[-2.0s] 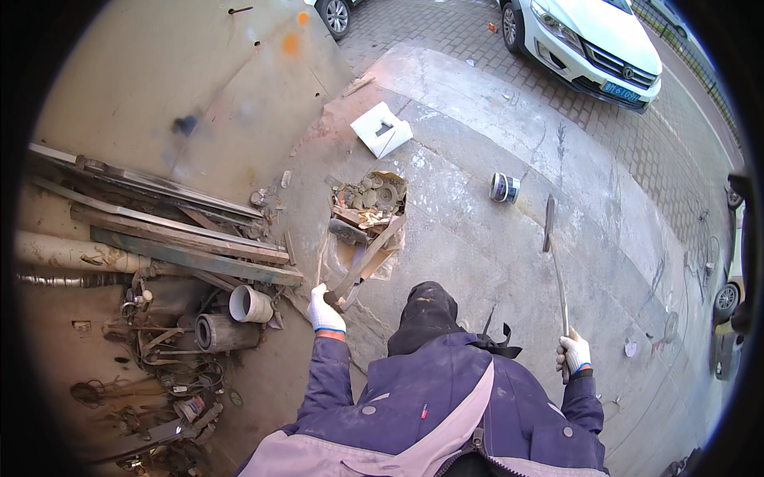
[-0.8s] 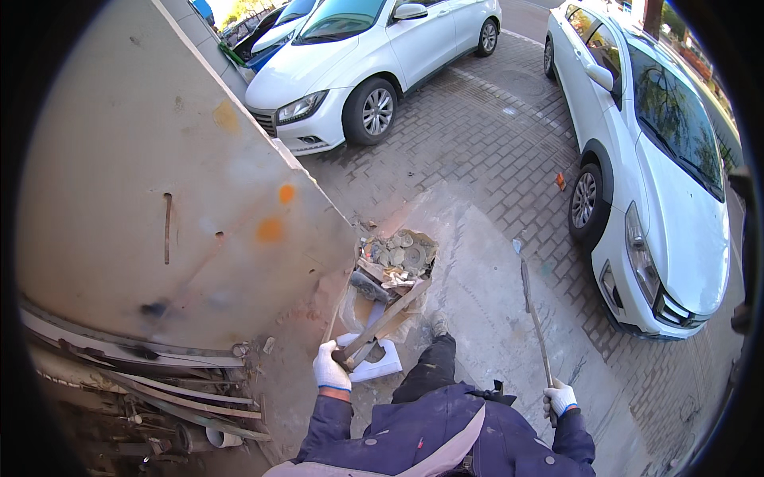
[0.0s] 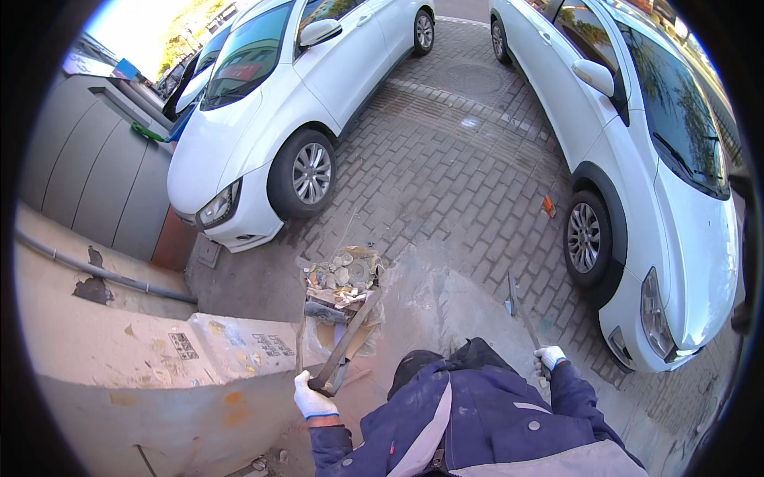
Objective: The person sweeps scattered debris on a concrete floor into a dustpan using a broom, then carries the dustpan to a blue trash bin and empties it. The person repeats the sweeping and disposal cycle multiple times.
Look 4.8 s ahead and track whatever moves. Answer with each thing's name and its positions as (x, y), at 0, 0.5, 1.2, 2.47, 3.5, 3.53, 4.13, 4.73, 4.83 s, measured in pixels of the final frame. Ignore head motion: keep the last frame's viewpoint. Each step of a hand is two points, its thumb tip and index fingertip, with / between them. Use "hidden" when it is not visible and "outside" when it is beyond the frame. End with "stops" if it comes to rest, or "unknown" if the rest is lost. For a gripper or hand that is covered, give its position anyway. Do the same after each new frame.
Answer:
long-handled metal dustpan: (339, 324) (387, 159) (430, 41) outside outside outside outside outside outside
long-handled broom: (525, 317) (522, 181) (502, 71) (477, 9) outside outside outside outside outside
pile of debris with plastic sheet: (343, 279) (397, 136) (437, 34) outside outside outside outside outside outside
left hand: (301, 372)/(308, 379) (355, 171)/(360, 179) (409, 41)/(411, 43) outside outside outside outside outside outside
right hand: (536, 353)/(537, 354) (533, 214)/(538, 215) (511, 82)/(515, 87) (483, 10)/(485, 13) outside outside outside outside outside

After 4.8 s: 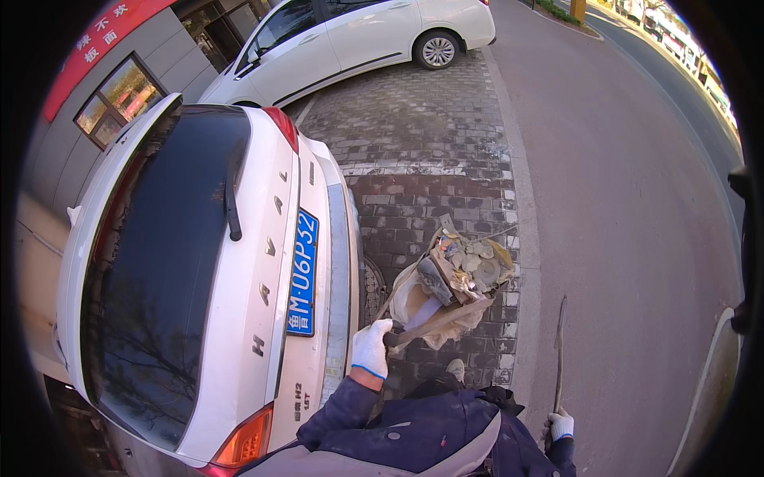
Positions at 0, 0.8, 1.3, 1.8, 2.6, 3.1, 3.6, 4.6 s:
long-handled metal dustpan: (437, 301) (381, 104) (331, 81) (286, 84) (220, 117) (191, 130) (160, 145) (141, 155)
long-handled broom: (559, 361) (488, 136) (421, 102) (356, 90) (270, 105) (229, 117) (209, 132) (188, 143)
pile of debris with plastic sheet: (470, 265) (386, 87) (333, 69) (285, 79) (217, 115) (189, 129) (160, 143) (143, 153)
left hand: (386, 322)/(392, 332) (353, 120)/(360, 123) (314, 93)/(318, 94) (276, 91)/(280, 91) (212, 120)/(215, 120) (181, 131)/(184, 131) (149, 147)/(151, 148) (145, 151)/(142, 155)
right hand: (549, 419)/(551, 413) (509, 159)/(507, 158) (439, 112)/(439, 112) (372, 89)/(372, 89) (281, 98)/(281, 99) (238, 110)/(239, 111) (216, 124)/(216, 125) (189, 140)/(189, 141)

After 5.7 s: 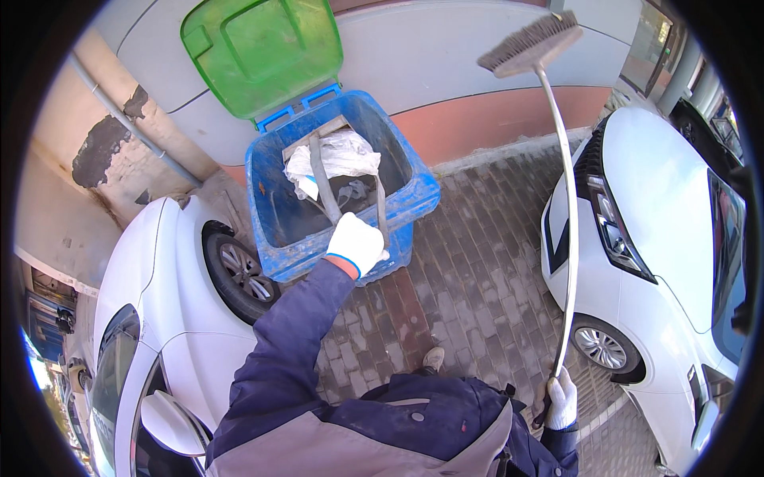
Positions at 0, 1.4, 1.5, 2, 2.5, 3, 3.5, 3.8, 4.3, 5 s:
long-handled metal dustpan: (328, 167) (326, 173) (326, 169) (331, 172) (337, 149) (381, 192) (659, 353) (629, 431) outside hidden
long-handled broom: (572, 203) (437, 222) (432, 245) (467, 204) (551, 214) (594, 362) outside outside outside hidden
pile of debris with plastic sheet: (334, 161) (332, 183) (331, 190) (353, 196) (353, 196) hidden hidden hidden hidden hidden
left hand: (387, 255)/(367, 248) (363, 258)/(349, 248) (361, 259)/(345, 248) (364, 257)/(348, 248) (382, 249)/(363, 247) (428, 273)/(410, 257) (600, 393)/(615, 371) (603, 451)/(615, 432) outside unknown
right hand: (556, 379)/(548, 364) (533, 353)/(536, 332) (524, 354)/(529, 335) (577, 356)/(581, 334) (544, 378)/(552, 372) (541, 455)/(539, 459) outside outside outside unknown

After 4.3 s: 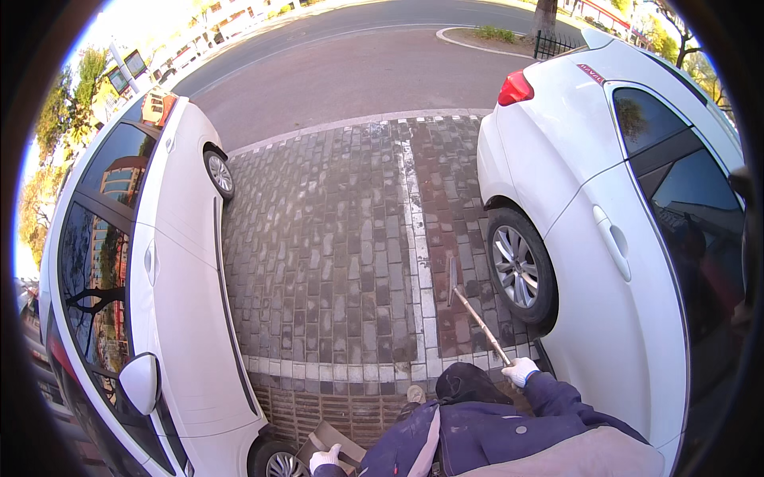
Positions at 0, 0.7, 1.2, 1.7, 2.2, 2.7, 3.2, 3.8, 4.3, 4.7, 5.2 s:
long-handled metal dustpan: (332, 447) hidden hidden (409, 75) (463, 69) (514, 64) (555, 73) (607, 93) (639, 115) (669, 148) (697, 185)
long-handled broom: (475, 316) (437, 152) (452, 96) (494, 78) (534, 77) (574, 87) (610, 97) (647, 128) (683, 162) (699, 195) (723, 244)
left hand: (339, 447)/(326, 457) (311, 225)/(312, 254) (348, 115)/(346, 131) (399, 66)/(396, 77) (453, 57)/(455, 63) (503, 50)/(501, 55) (552, 64)/(549, 65) (607, 87)/(604, 86) (641, 114)/(639, 113) (670, 145)/(668, 143) (699, 181)/(698, 179)
right hand: (503, 372)/(506, 374) (452, 181)/(453, 186) (450, 109)/(450, 112) (487, 83)/(487, 84) (526, 78)/(525, 78) (564, 86)/(563, 85) (602, 95)/(601, 94) (644, 126)/(643, 125) (676, 156)/(675, 155) (695, 189)/(695, 189) (719, 234)/(718, 234)

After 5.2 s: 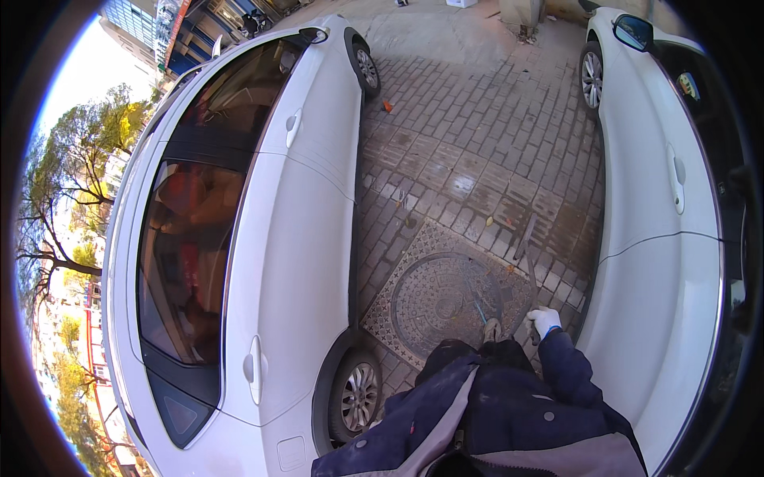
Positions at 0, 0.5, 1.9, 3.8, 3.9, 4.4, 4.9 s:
long-handled metal dustpan: (376, 412) (400, 273) (414, 36) outside outside outside outside
long-handled broom: (530, 268) (530, 137) outside outside outside outside outside
left hand: (358, 414)/(365, 424) (387, 264)/(395, 272) (394, 35)/(400, 36) outside outside outside outside
right hand: (530, 313)/(529, 314) (544, 169)/(541, 169) outside outside outside outside outside

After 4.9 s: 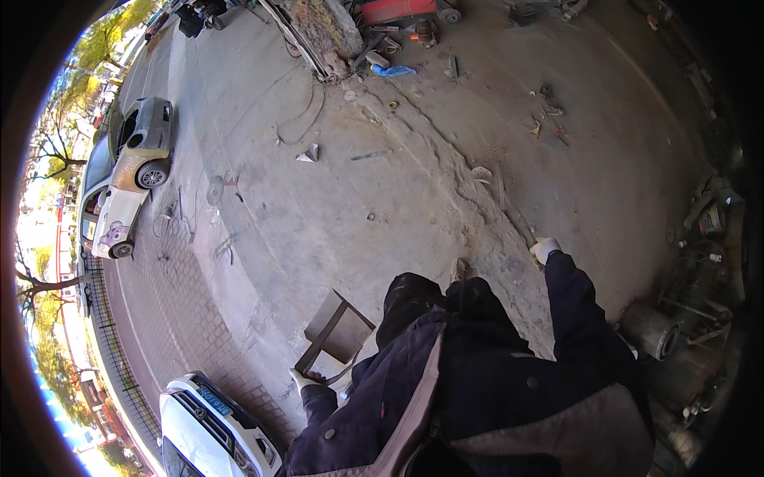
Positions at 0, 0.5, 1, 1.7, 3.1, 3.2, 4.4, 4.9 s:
long-handled metal dustpan: (338, 328) (350, 280) (302, 213) (337, 208) (351, 95) (346, 92) (354, 61) (347, 62)
long-handled broom: (516, 217) (413, 143) (367, 128) (389, 83) (420, 11) (421, 13) (476, 25) (459, 7)
left hand: (288, 369)/(306, 372) (296, 299)/(310, 305) (260, 263)/(277, 267) (275, 233)/(289, 239) (288, 91)/(297, 99) (287, 86)/(295, 95) (313, 61)/(318, 69) (305, 56)/(309, 67)
right hand: (531, 249)/(530, 249) (450, 169)/(448, 169) (393, 137)/(394, 140) (414, 94)/(414, 96) (431, 22)/(430, 23) (429, 22)/(430, 23) (478, 33)/(479, 36) (463, 19)/(463, 20)

